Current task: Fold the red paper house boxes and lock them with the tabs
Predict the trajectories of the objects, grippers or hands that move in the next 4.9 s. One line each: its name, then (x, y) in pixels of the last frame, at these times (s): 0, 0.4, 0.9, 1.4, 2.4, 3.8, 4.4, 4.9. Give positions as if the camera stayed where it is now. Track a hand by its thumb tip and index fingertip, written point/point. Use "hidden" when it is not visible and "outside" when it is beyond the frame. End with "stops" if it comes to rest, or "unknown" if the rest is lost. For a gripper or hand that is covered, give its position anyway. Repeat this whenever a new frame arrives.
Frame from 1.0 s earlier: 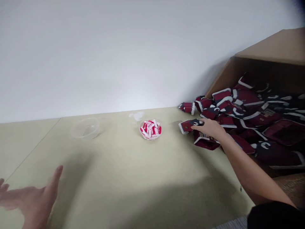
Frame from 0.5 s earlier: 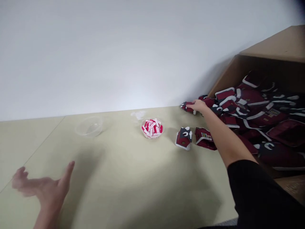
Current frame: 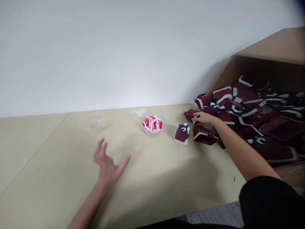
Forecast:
red paper house box with dark snowy roof: (182, 134) (168, 145) (139, 156) (133, 154) (137, 157) (138, 164) (135, 169) (77, 177)
small red and white tab: hidden hidden hidden (146, 142) hidden hidden (139, 163) hidden
left hand: (128, 154)/(106, 142) (156, 168)/(144, 141) (145, 170)/(137, 146) (128, 158)/(134, 146) (144, 166)/(133, 145) unknown
right hand: (191, 117)/(193, 115) (174, 135)/(170, 133) (155, 129)/(150, 129) (143, 149)/(145, 141) (145, 152)/(141, 149) (144, 155)/(146, 158) (140, 167)/(139, 161) (197, 137)/(209, 130)

